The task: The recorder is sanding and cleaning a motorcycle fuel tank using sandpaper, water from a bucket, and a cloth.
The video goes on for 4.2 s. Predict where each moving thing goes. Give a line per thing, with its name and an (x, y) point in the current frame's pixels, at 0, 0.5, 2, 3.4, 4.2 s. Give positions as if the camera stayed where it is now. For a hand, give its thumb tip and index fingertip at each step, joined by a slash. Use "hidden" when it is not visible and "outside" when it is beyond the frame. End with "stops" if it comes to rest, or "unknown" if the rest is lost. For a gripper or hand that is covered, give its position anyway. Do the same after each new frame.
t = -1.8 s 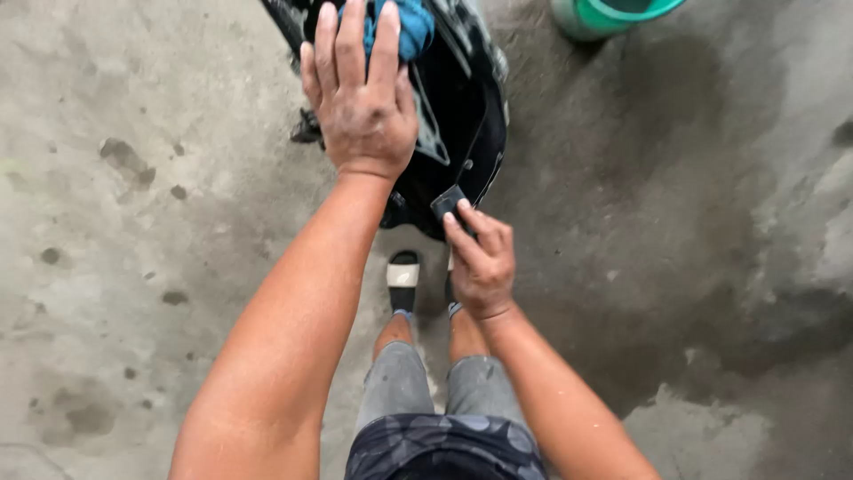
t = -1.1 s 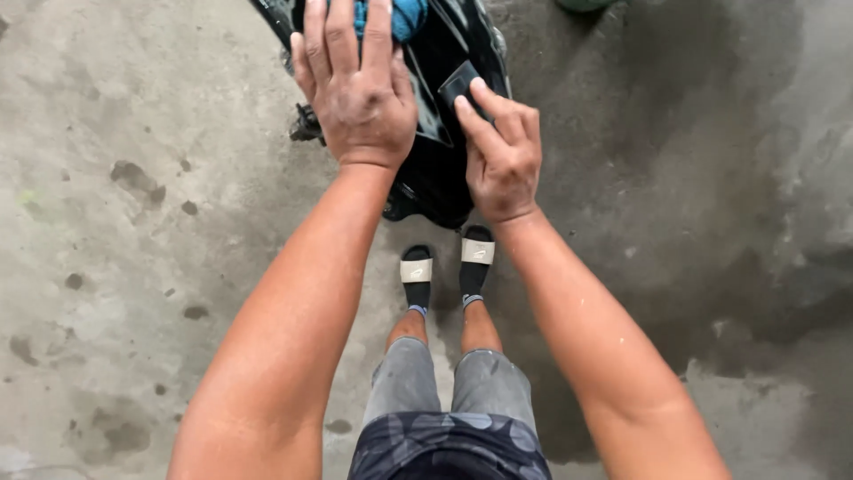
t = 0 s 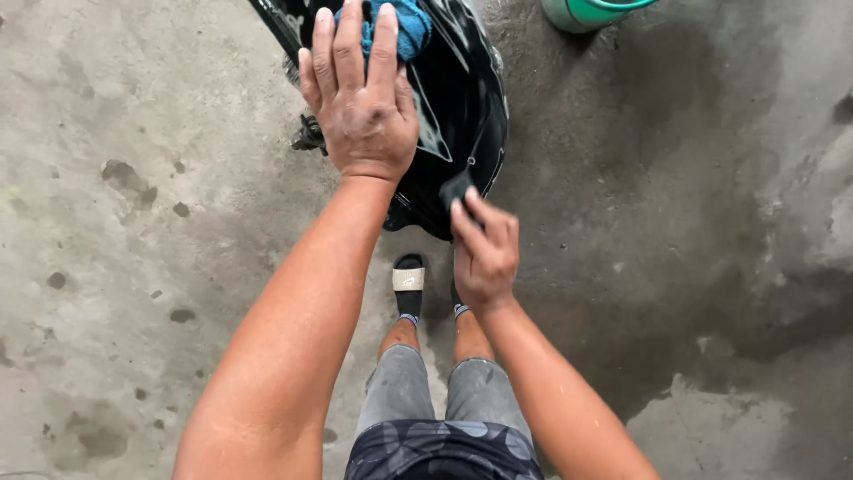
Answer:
dark sandpaper block: (457, 191) (465, 202) (474, 104) (457, 101) (476, 115)
right hand: (461, 223)/(454, 205) (467, 224)/(462, 205) (485, 139)/(474, 118) (461, 149)/(450, 127) (481, 139)/(471, 117)

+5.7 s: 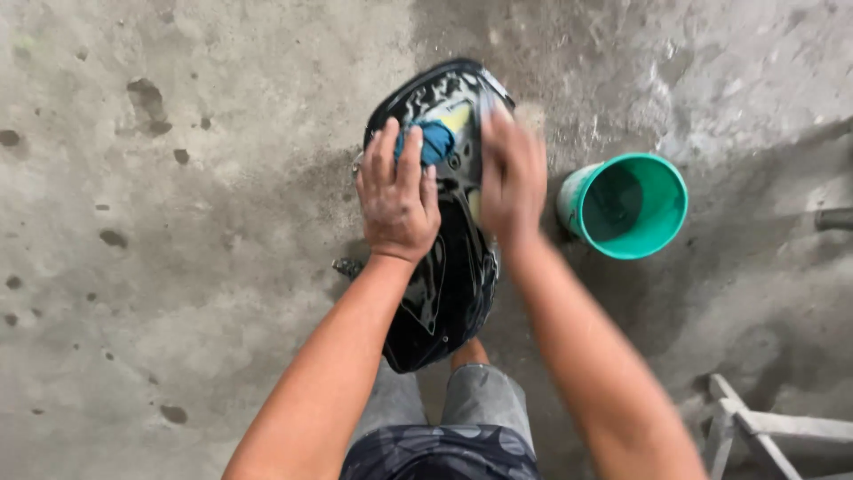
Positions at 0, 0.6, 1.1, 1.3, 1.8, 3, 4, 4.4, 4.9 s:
blue cloth: (429, 143) (410, 142) (386, 126) (384, 129) (397, 128) (397, 139) (398, 115) (390, 131) (396, 122)
dark sandpaper block: (490, 107) (459, 84) (434, 73) (428, 193) (442, 156) hidden (479, 57) (437, 119) (474, 74)
left hand: (433, 166)/(418, 126) (418, 161)/(399, 128) (397, 156)/(378, 128) (386, 151)/(370, 124) (398, 151)/(382, 125) stops
right hand: (490, 147)/(485, 123) (467, 110)/(461, 89) (449, 111)/(440, 86) (448, 213)/(432, 193) (462, 185)/(452, 163) (444, 185)/(429, 157) (480, 119)/(470, 93) (463, 151)/(449, 122) (472, 130)/(458, 105)

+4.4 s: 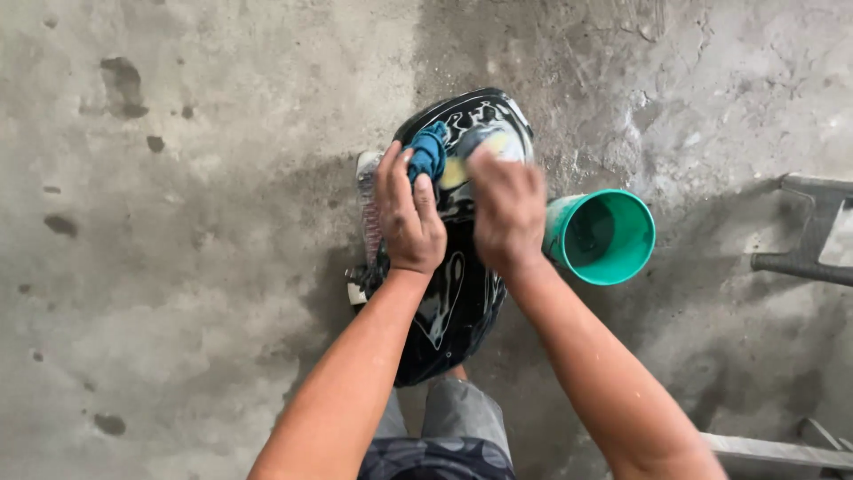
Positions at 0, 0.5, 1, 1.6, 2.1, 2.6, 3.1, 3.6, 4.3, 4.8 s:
blue cloth: (428, 151) (442, 141) (440, 135) (532, 107) (549, 120) (500, 252) (488, 296) stops
dark sandpaper block: (472, 144) (510, 107) (487, 174) (507, 181) stops
left hand: (427, 168)/(414, 143) (428, 172)/(415, 145) (446, 168)/(431, 132) (503, 129)/(502, 102) (499, 144)/(503, 105) (463, 270)/(452, 229) (527, 204)/(502, 126) (512, 231)/(478, 143) (511, 229)/(481, 143) (528, 211)/(511, 126)
right hand: (491, 177)/(485, 148) (501, 158)/(492, 133) (486, 205)/(490, 180) (496, 214)/(506, 188) (496, 213)/(508, 188) (480, 216)/(510, 185) (460, 222)/(512, 185) (469, 218)/(511, 185) (460, 221)/(512, 186) (455, 221)/(513, 186)

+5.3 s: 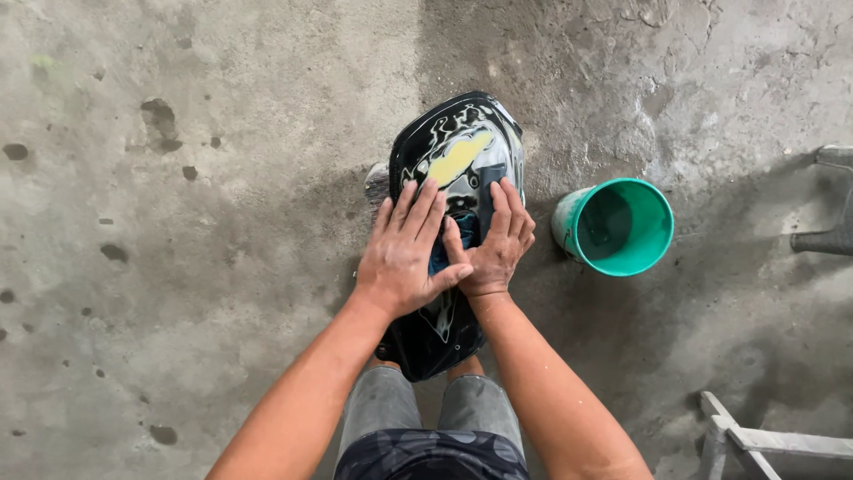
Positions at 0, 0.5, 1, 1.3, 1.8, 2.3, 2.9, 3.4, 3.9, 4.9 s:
blue cloth: (448, 247) (448, 247) (448, 247) (448, 247) (448, 247) (448, 247) (465, 234) (431, 200) (416, 200) (424, 206)
dark sandpaper block: (492, 180) (491, 178) (492, 178) (491, 178) (492, 178) (492, 176) (490, 180) (453, 125) (454, 133) (468, 128)
left hand: (470, 272)/(438, 195) (479, 216)/(437, 148) (498, 206)/(465, 135) (488, 237)/(460, 163) (491, 227)/(459, 153) (495, 199)/(463, 145) (456, 236)/(442, 194) (465, 211)/(432, 171) (467, 211)/(437, 173) (471, 213)/(439, 175)
right hand: (449, 222)/(494, 185) (451, 219)/(497, 183) (450, 223)/(497, 185) (449, 221)/(496, 184) (451, 220)/(497, 183) (450, 222)/(496, 185) (481, 212)/(494, 186) (463, 145)/(464, 124) (464, 160)/(459, 147) (473, 155)/(466, 141)

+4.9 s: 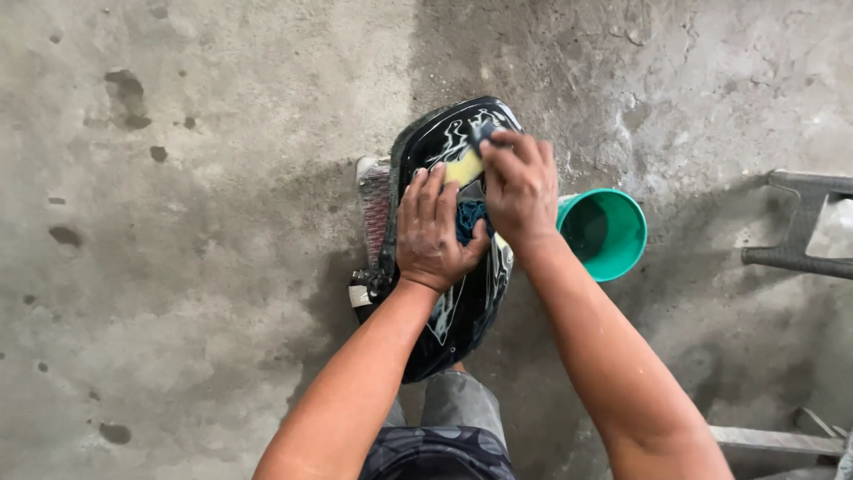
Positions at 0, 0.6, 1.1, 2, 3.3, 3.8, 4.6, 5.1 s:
blue cloth: (471, 220) (467, 219) (466, 219) (475, 221) (477, 170) (469, 237) (480, 246) (431, 319)
dark sandpaper block: (485, 135) (488, 144) (489, 136) (496, 133) (504, 199) (507, 197) (509, 252) (449, 191)
left hand: (480, 219)/(451, 180) (478, 219)/(451, 180) (479, 219)/(451, 179) (480, 220)/(451, 179) (493, 183)/(492, 153) (464, 262)/(463, 223) (484, 261)/(486, 221) (432, 335)/(429, 309)
right hand: (487, 162)/(482, 148) (491, 181)/(481, 155) (486, 178)/(477, 151) (494, 166)/(485, 146) (485, 230)/(502, 205) (490, 227)/(506, 203) (490, 284)/(511, 259) (453, 241)/(456, 204)

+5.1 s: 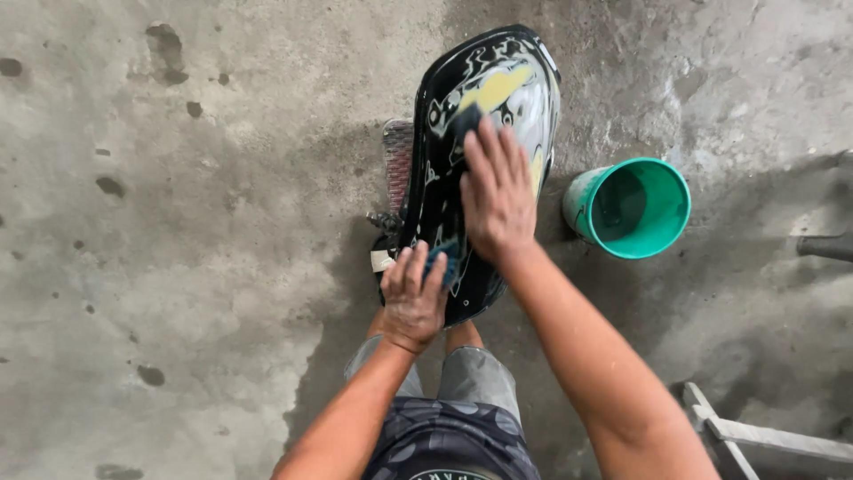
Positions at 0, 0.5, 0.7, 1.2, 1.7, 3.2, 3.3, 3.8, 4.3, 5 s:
blue cloth: (441, 264) (419, 254) (418, 252) (420, 253) (420, 253) (459, 284) (459, 285) (437, 238) (445, 260) (446, 195)
dark sandpaper block: (467, 123) (454, 122) (453, 245) (467, 247) (485, 207) (554, 218) (556, 219) (553, 217) (512, 275) (438, 237)
left hand: (443, 285)/(440, 255) (434, 273)/(414, 244) (434, 271)/(412, 241) (434, 271)/(413, 242) (436, 273)/(415, 241) (467, 332)/(500, 305) (454, 333)/(491, 315) (469, 291)/(499, 266) (458, 267)/(450, 236) (440, 270)/(413, 220)
right hand: (468, 179)/(473, 136) (482, 179)/(464, 131) (473, 287)/(458, 255) (486, 279)/(477, 245) (490, 248)/(492, 214) (541, 242)/(562, 215) (544, 243)/(563, 215) (540, 242)/(563, 216) (514, 266)/(527, 228) (436, 264)/(456, 243)

